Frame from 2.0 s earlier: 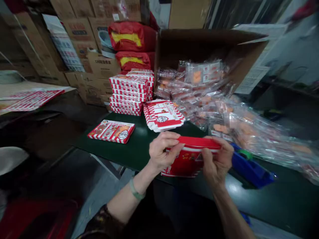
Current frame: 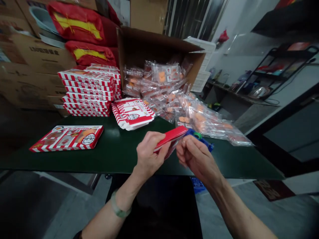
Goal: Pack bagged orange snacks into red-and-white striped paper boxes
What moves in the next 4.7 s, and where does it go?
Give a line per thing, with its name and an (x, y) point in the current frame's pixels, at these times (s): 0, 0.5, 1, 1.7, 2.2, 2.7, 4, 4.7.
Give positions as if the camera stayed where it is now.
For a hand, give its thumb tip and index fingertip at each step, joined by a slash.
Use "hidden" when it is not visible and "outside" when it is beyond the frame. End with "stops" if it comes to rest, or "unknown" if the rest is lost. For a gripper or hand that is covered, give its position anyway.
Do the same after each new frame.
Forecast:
red-and-white striped snack box: (170, 140) (172, 140) (170, 139) (162, 151) (160, 168) (156, 174) (159, 182) (146, 158)
left hand: (168, 142)/(168, 138) (170, 146)/(170, 141) (168, 144)/(168, 140) (163, 136)/(160, 132) (164, 137)/(163, 133) (164, 143)/(165, 141) (169, 169)/(165, 145) (125, 138)/(117, 123)
right hand: (188, 140)/(186, 150) (178, 144)/(182, 152) (181, 142)/(180, 139) (180, 147)/(174, 127) (199, 146)/(176, 123) (178, 147)/(167, 123) (166, 163)/(154, 128) (164, 157)/(156, 141)

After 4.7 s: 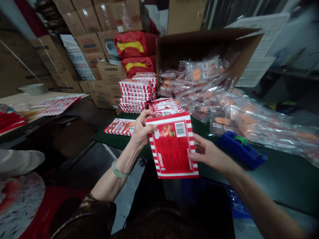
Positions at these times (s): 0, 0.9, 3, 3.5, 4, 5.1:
red-and-white striped snack box: (173, 146) (72, 104) hidden hidden hidden hidden
bunch of flat striped box blanks: (167, 107) (167, 107) (165, 109) (166, 110) (163, 113) (156, 112)
left hand: (158, 126)/(152, 115) (52, 120)/(55, 119) (160, 123)/(158, 114) unknown
right hand: (191, 149)/(183, 134) (172, 146)/(172, 141) (181, 122)/(175, 114) (177, 107)/(177, 106) (173, 114)/(175, 113) (179, 112)/(179, 112)

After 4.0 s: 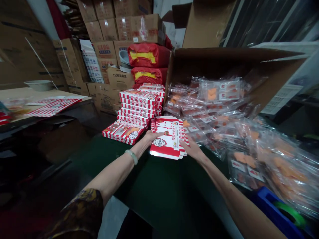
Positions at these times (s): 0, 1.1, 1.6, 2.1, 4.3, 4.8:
bunch of flat striped box blanks: (168, 137) (159, 136) (160, 138) (161, 155) (159, 132) (247, 162)
flat striped box blank: hidden hidden (162, 129) (159, 110) (155, 140) (155, 140)
left hand: (161, 131)/(161, 132) (173, 155)/(161, 137) (166, 141)/(162, 143) (134, 110)/(134, 119) (158, 128)/(151, 133) (212, 171)/(202, 144)
right hand: (181, 141)/(183, 138) (189, 141)/(188, 140) (175, 121)/(177, 121) (196, 105)/(197, 99) (168, 120)/(167, 119) unknown

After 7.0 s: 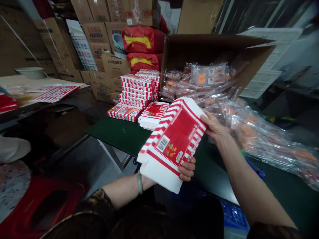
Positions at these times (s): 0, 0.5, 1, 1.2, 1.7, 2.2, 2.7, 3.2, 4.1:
bunch of flat striped box blanks: (174, 141) (166, 140) (150, 109) (150, 111) (153, 113) stops
red-and-white striped folding box: hidden hidden hidden hidden (155, 115) (161, 111) (198, 157) (192, 133) (192, 142)
left hand: (192, 158)/(190, 162) (141, 131)/(156, 140) (149, 107)/(146, 108) (155, 117)/(154, 115) (156, 122)/(155, 116) (155, 105)/(150, 100) (196, 154)/(202, 136) (192, 139)/(188, 126) (183, 145)/(182, 136)
right hand: (198, 117)/(195, 114) (179, 124)/(179, 124) (159, 104)/(161, 101) (156, 107)/(159, 103) (155, 102)/(157, 102) (164, 92)/(169, 91) (190, 124)/(201, 129) (217, 141)/(236, 120) (207, 140)/(222, 133)

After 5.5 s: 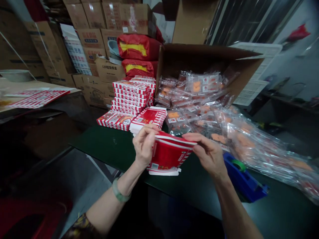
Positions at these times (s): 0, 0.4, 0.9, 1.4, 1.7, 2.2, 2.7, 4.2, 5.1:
red-and-white striped folding box: (168, 152) (173, 156) (169, 158) (171, 161) (168, 160) (174, 159) (173, 154) (181, 156) (180, 154)
left hand: (154, 134)/(158, 136) (165, 149)/(166, 143) (162, 141)/(161, 140) (163, 139)/(162, 139) (164, 143)/(166, 145) (170, 151)/(168, 144) (167, 146)/(167, 142) (180, 154)/(177, 149) (172, 140)/(172, 136)
right hand: (192, 145)/(186, 142) (186, 158)/(180, 138) (177, 156)/(173, 154) (177, 146)/(181, 162) (182, 153)/(174, 148) (187, 158)/(184, 136) (197, 147)/(192, 145) (187, 154)/(181, 144) (260, 183)/(264, 188)

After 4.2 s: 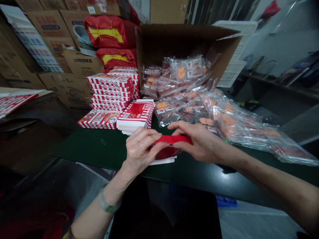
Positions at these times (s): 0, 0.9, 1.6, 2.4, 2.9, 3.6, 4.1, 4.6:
red-and-white striped folding box: (168, 145) (168, 143) (168, 144) (173, 139) (174, 140) (154, 138) (158, 146) hidden
left hand: (167, 144)/(164, 139) (159, 131)/(158, 127) (158, 130)/(156, 125) (170, 143)/(171, 141) (171, 146)/(173, 145) (138, 138)/(131, 136) (123, 156)/(115, 151) unknown
right hand: (174, 143)/(167, 133) (241, 155)/(245, 158) (247, 164)/(256, 169) (170, 132)/(177, 146) (173, 142)/(179, 153) (171, 146)/(178, 150) (166, 143)/(167, 136) (163, 121)/(166, 111)

